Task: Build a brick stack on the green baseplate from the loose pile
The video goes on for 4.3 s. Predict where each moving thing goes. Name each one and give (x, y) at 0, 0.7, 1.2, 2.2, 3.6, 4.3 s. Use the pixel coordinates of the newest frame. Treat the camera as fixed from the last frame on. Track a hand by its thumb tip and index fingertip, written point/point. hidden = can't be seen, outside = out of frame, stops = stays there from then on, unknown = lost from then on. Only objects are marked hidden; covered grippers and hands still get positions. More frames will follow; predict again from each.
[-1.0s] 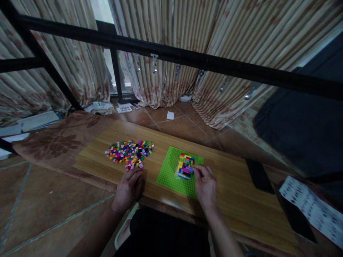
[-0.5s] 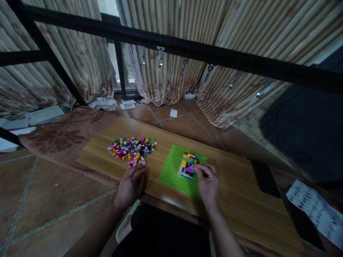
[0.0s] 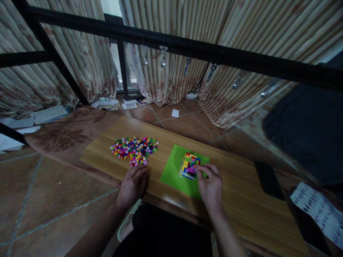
left hand: (145, 175)/(148, 170) (145, 175)/(149, 171) (144, 176)/(149, 171) (144, 177)/(150, 171) (138, 182)/(144, 175) (139, 178)/(144, 172)
right hand: (198, 168)/(195, 167) (197, 171)/(194, 167) (208, 173)/(206, 166) (176, 169)/(186, 152) (158, 180)/(156, 179) (207, 172)/(204, 168)

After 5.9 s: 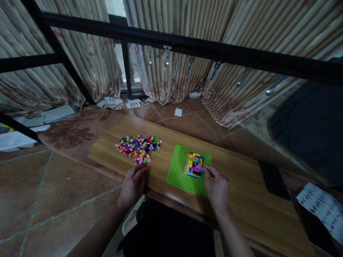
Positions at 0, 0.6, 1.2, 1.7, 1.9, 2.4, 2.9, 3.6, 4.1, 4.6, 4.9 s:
small pale pink brick: hidden hidden hidden hidden hidden (148, 159) (169, 165) (205, 175) (193, 166) stops
left hand: (144, 176)/(149, 169) (143, 175)/(148, 169) (142, 176)/(148, 170) (133, 174)/(138, 168) (135, 168)/(137, 162) (134, 165)/(138, 162) (134, 165)/(137, 161) stops
right hand: (205, 169)/(203, 167) (205, 170)/(201, 167) (184, 192)/(179, 185) (150, 167)/(151, 163) (150, 162)/(149, 161) (148, 158)/(148, 157) (150, 157)/(149, 158) (206, 177)/(205, 175) (195, 167)/(193, 166) stops

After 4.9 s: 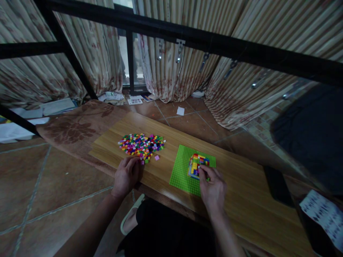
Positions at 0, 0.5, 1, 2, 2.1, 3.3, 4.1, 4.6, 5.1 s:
small pink brick: hidden hidden hidden hidden hidden hidden (155, 158) (203, 169) (198, 167)
right hand: (201, 170)/(199, 167) (201, 170)/(199, 170) (200, 169)/(198, 167) (200, 171)/(196, 167) (200, 171)/(196, 167) (155, 162)/(153, 158) (158, 163)/(155, 164) (205, 171)/(203, 171) (201, 170)/(198, 167)

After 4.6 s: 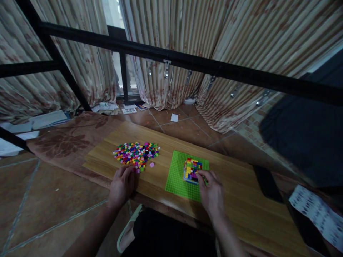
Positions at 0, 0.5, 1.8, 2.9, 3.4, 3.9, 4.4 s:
small yellow brick: hidden hidden hidden (150, 169) (199, 187) (201, 178) (196, 173)
right hand: (199, 175)/(196, 175) (195, 174)/(192, 171) (169, 191)/(165, 185) (151, 172)/(148, 168) (200, 188)/(198, 185) (203, 179)/(201, 177) (198, 175)/(194, 173)

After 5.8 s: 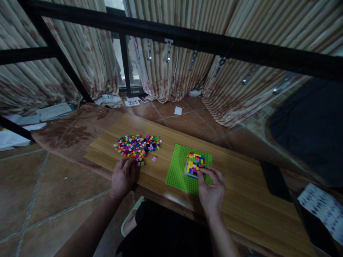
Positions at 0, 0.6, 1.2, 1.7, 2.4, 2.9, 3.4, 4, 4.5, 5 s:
right hand: (201, 171)/(200, 170) (197, 170)/(199, 169) (200, 170)/(199, 167) (200, 169)/(200, 168) (201, 167)/(200, 168) (206, 171)/(205, 172) (156, 173)/(153, 171) (146, 159)/(145, 160) (145, 158)/(144, 158) (150, 162)/(145, 161)

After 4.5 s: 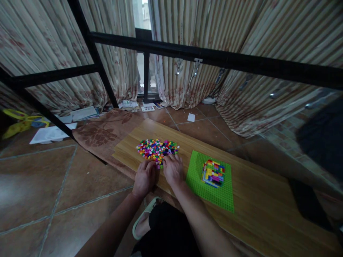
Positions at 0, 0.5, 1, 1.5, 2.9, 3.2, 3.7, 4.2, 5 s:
small red brick: hidden hidden (223, 186) (226, 183) (221, 173) stops
right hand: (165, 161)/(163, 161) (171, 166)/(166, 164) (228, 188)/(227, 184) (231, 187)/(231, 182) (222, 180)/(221, 174) (222, 181)/(220, 175) (226, 184)/(224, 177) (183, 183)/(179, 178) (167, 159)/(163, 159)

